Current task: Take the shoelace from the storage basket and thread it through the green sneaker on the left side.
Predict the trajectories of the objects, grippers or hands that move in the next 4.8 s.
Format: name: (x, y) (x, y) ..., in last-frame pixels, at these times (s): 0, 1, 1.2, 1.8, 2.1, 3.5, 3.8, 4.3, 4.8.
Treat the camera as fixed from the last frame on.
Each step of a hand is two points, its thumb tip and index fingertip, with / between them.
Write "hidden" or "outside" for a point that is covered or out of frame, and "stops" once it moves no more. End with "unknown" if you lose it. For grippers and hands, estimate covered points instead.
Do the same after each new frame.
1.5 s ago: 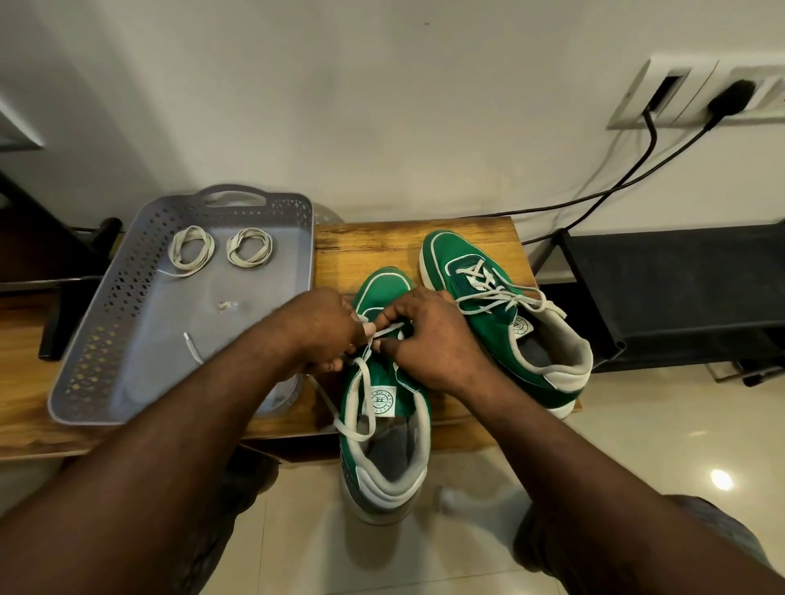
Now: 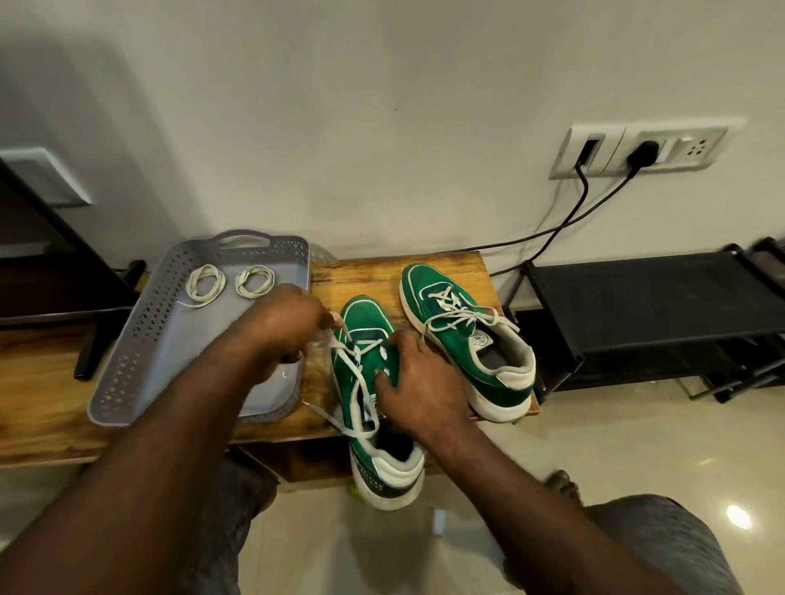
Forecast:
loose white shoelace: (353, 352) (363, 344) (365, 338) (392, 327) (395, 335) (385, 329) (387, 316) (344, 344) (324, 348)
left hand: (323, 322)/(338, 330) (337, 268)/(353, 230) (333, 284)/(344, 268) (380, 330)/(382, 336) (391, 333)/(392, 338) (385, 309)/(394, 303) (379, 305)/(377, 319) (340, 278)/(344, 289) (267, 219)/(278, 224)
right hand: (376, 368)/(390, 336) (385, 306)/(382, 312) (420, 312)/(405, 313) (445, 307)/(443, 301) (410, 316)/(412, 300) (421, 320)/(409, 340) (425, 316)/(413, 333) (415, 318)/(409, 332) (413, 372)/(401, 342)

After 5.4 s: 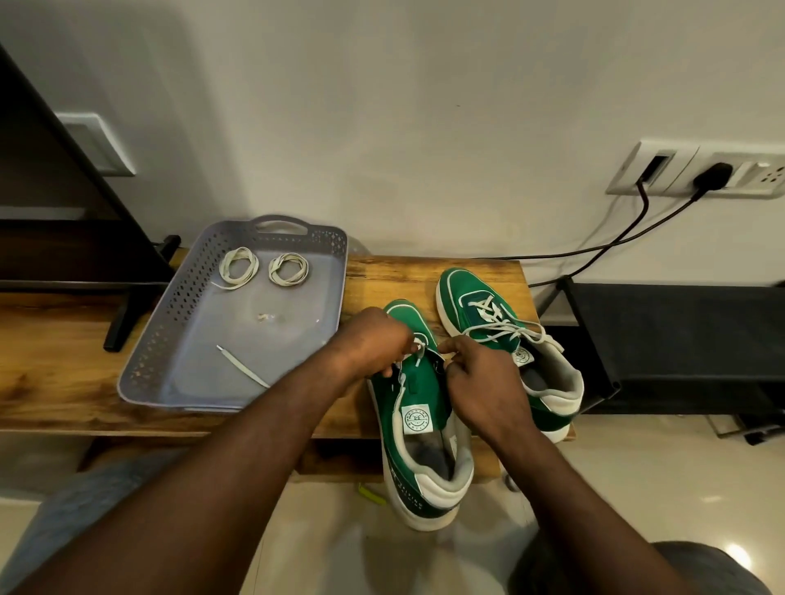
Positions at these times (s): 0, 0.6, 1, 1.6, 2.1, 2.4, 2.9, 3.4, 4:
green sneaker with white trim: (418, 415) (421, 414) (418, 414) (412, 414) (413, 415) (413, 414) (412, 415) (407, 413) (403, 414)
loose white shoelace: (415, 347) (427, 350) (424, 351) (425, 349) (429, 353) (430, 351) (428, 350) (420, 349) (419, 354)
left hand: (405, 342)/(403, 352) (428, 342)/(425, 352) (425, 366)/(415, 371) (409, 344)/(417, 344) (421, 343)/(424, 349) (422, 344)/(427, 339) (417, 346)/(419, 328) (404, 348)/(413, 343) (406, 354)/(409, 349)
right hand: (454, 364)/(438, 348) (464, 367)/(440, 348) (443, 358)/(437, 352) (446, 362)/(436, 370) (443, 360)/(434, 366) (442, 360)/(433, 364) (440, 360)/(433, 362) (433, 354)/(428, 368) (429, 345)/(426, 369)

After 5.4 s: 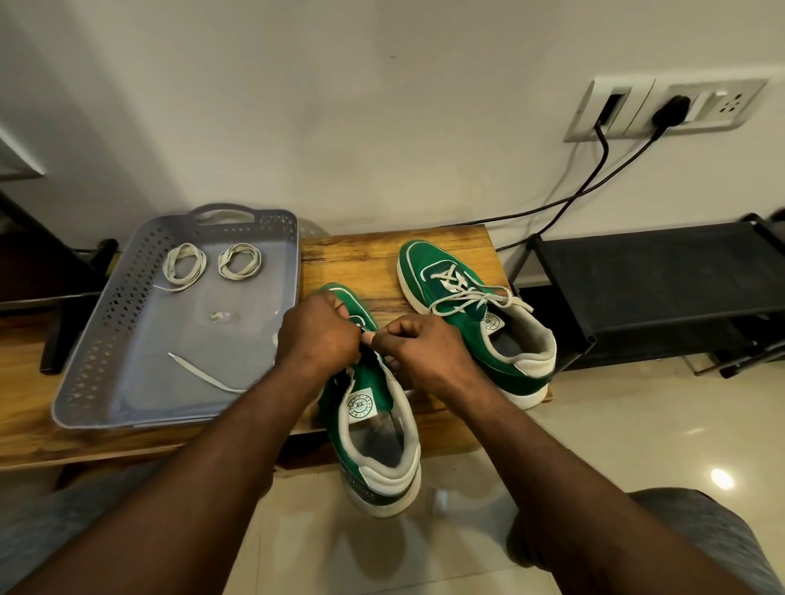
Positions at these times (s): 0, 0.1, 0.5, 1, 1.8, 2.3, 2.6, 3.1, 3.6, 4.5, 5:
green sneaker with white trim: (364, 401) (365, 401) (367, 402) (366, 403) (363, 402) (363, 402) (363, 403) (369, 395) (373, 388) (374, 391) (368, 401)
loose white shoelace: (363, 331) (364, 329) (380, 324) (379, 331) (395, 312) (404, 311) (402, 305) (389, 312) (401, 311) (397, 303) (445, 255)
left hand: (349, 336)/(349, 323) (348, 333)/(344, 323) (378, 323)/(360, 320) (371, 324)/(368, 321) (373, 333)/(382, 322) (385, 326)/(388, 314) (383, 327)/(385, 314) (359, 330)/(373, 306) (376, 360)/(364, 315) (383, 348)/(381, 300) (434, 262)/(446, 274)
right hand: (367, 334)/(377, 349) (371, 333)/(375, 348) (395, 342)/(388, 336) (386, 329)/(387, 337) (381, 318)/(390, 334) (415, 271)/(415, 290) (393, 306)/(396, 326) (380, 318)/(383, 327) (433, 286)/(426, 292) (389, 306)/(390, 323) (462, 215)/(441, 218)

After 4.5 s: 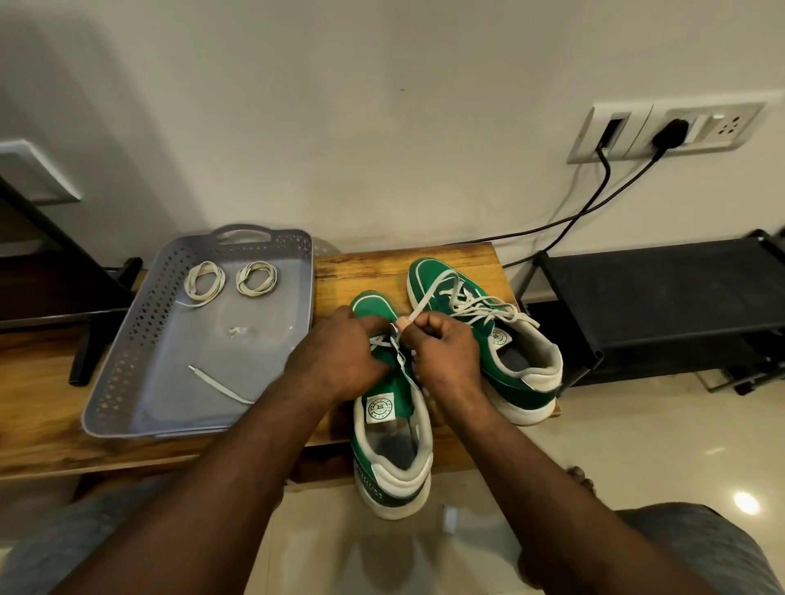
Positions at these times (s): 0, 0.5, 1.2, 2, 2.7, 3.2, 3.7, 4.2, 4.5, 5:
loose white shoelace: (407, 319) (453, 275) (323, 368) (435, 346) (355, 357) (390, 345) (366, 350) stops
left hand: (394, 363)/(392, 316) (443, 281)/(454, 292) (495, 305)/(508, 320) (432, 335)/(434, 339) (344, 285)/(345, 241) (373, 391)/(363, 368) (349, 386)/(348, 378) (348, 381)/(354, 375) (348, 383)/(355, 377) (358, 379)/(362, 369)
right hand: (400, 321)/(400, 338) (469, 237)/(449, 240) (526, 264)/(493, 260) (428, 345)/(431, 321) (495, 341)/(473, 317) (420, 352)/(414, 359) (380, 360)/(379, 367) (373, 365)/(375, 376) stops

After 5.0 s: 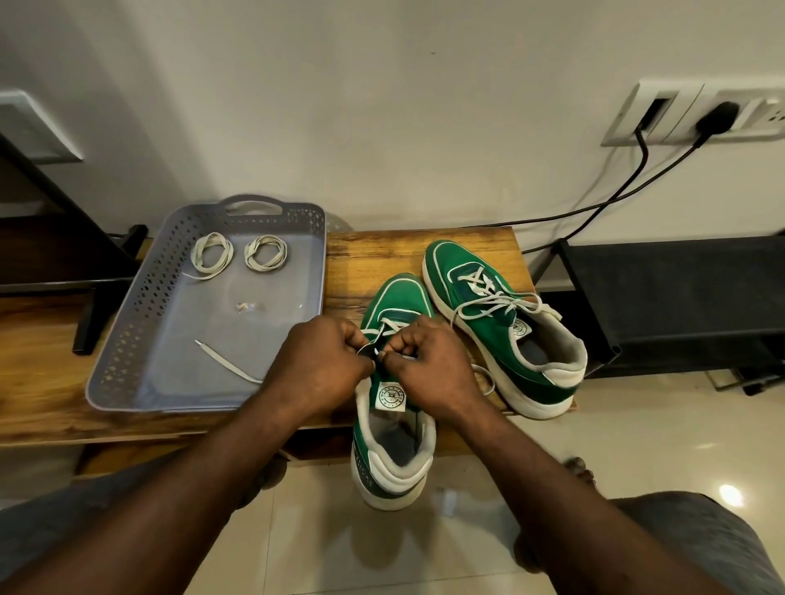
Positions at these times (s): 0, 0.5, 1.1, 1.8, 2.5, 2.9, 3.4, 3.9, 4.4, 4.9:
loose white shoelace: (381, 334) (379, 335) (381, 337) (382, 334) (380, 336) (380, 338) (379, 340) (351, 325) (381, 340) (356, 327)
left hand: (372, 364)/(376, 354) (375, 363)/(378, 349) (378, 366)/(377, 351) (372, 343)/(375, 345) (369, 337)/(373, 339) (374, 337)/(373, 346) (366, 342)/(363, 349) (259, 277)/(256, 289) (376, 320)/(363, 333) (338, 284)/(316, 276)
right hand: (383, 354)/(385, 365) (388, 348)/(387, 356) (392, 348)/(393, 355) (383, 348)/(387, 358) (383, 348)/(389, 359) (379, 352)/(388, 365) (379, 354)/(384, 363) (381, 360)/(384, 360) (376, 363)/(388, 342) (384, 363)/(388, 347)

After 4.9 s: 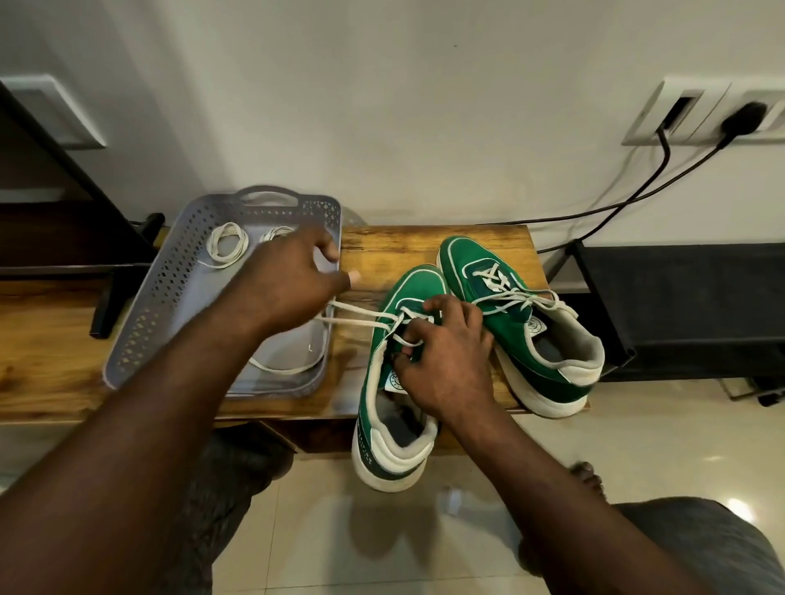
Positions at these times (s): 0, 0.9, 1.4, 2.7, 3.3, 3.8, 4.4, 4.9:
loose white shoelace: (372, 318) (373, 317) (401, 323) (393, 322) (396, 324) (399, 322) (404, 321) (437, 321)
left hand: (355, 274)/(334, 266) (322, 290)/(309, 295) (396, 317)/(386, 322) (375, 305)/(375, 320) (387, 319)/(380, 328) (378, 310)/(372, 314) (396, 301)/(383, 315) (504, 270)/(495, 267)
right hand: (397, 356)/(401, 340) (397, 353)/(410, 319) (401, 348)/(414, 322) (404, 329)/(405, 323) (395, 340)/(398, 326) (386, 356)/(407, 305) (426, 360)/(425, 333) (429, 310)/(434, 293)

